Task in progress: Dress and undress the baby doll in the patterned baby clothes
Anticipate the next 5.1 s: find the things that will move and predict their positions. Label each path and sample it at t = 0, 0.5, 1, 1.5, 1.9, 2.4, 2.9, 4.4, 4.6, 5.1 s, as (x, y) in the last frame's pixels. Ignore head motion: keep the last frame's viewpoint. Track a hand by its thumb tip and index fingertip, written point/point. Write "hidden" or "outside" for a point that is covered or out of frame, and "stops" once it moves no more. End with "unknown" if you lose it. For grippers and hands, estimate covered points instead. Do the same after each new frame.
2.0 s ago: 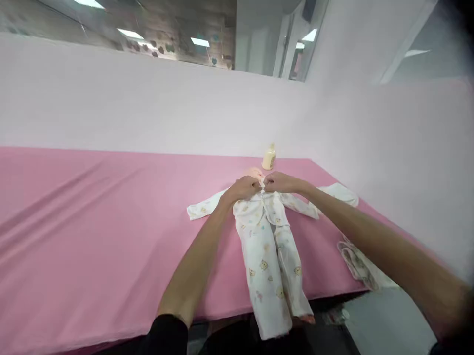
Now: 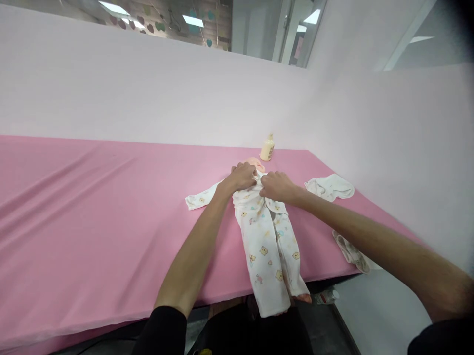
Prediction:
white patterned baby shirt: (256, 195) (258, 197) (258, 197) (274, 182) (287, 188) (226, 195) (221, 197) (218, 213) stops
left hand: (253, 182)/(254, 181) (260, 191)/(253, 186) (259, 187)/(253, 182) (231, 175)/(229, 176) (210, 182)/(209, 181) (227, 178)/(223, 182) (226, 170)/(225, 175) (200, 195)/(202, 198) (199, 195)/(201, 199) (201, 204)/(198, 208)
right hand: (266, 191)/(266, 191) (270, 188)/(278, 187) (270, 187)/(272, 189) (289, 179)/(292, 182) (305, 182)/(308, 185) (255, 178)/(251, 176) (234, 193)/(227, 186) (219, 195)/(214, 190) (219, 194)/(213, 190) (217, 187)/(215, 182)

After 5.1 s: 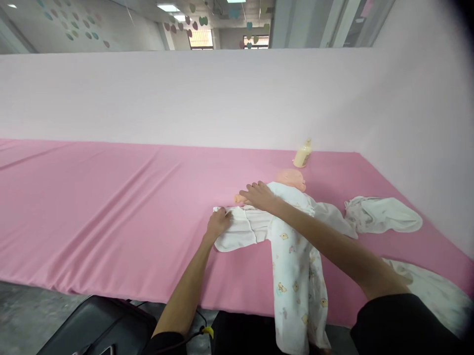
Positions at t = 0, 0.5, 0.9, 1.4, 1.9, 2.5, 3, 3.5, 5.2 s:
white patterned baby shirt: (246, 227) (249, 234) (258, 229) (324, 218) (328, 217) (329, 220) (329, 220) (327, 220) (327, 226)
baby doll: (292, 231) (285, 228) (294, 224) (290, 226) (286, 224) (285, 223) (286, 224) (285, 224) (282, 226)
left hand: (230, 215)/(227, 219) (252, 220)/(247, 227) (262, 224)/(254, 231) (317, 212)/(314, 208) (308, 215)/(306, 208) (309, 204)/(312, 205) (308, 208)/(311, 210) (308, 212)/(309, 210) (319, 216)/(321, 211)
right hand: (245, 203)/(243, 196) (239, 205)/(236, 197) (305, 201)/(303, 194) (337, 219)/(351, 228) (367, 223)/(371, 231) (362, 222)/(362, 230) (351, 221)/(360, 227) (348, 223)/(358, 227) (332, 211)/(340, 221)

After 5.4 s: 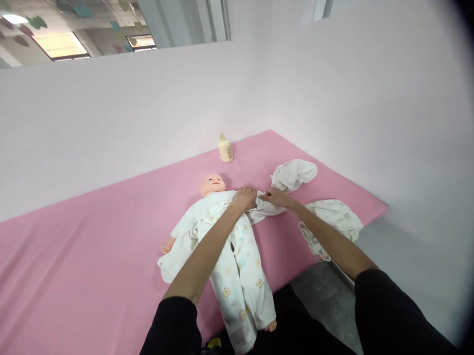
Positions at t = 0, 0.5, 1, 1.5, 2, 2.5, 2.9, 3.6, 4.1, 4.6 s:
right hand: (259, 197)/(269, 199) (279, 196)/(284, 197) (262, 199)/(270, 195) (272, 201)/(269, 200) (275, 196)/(273, 198) (278, 195)/(276, 197) (279, 196)/(277, 196) (276, 190)/(278, 197) (273, 188)/(271, 192) unknown

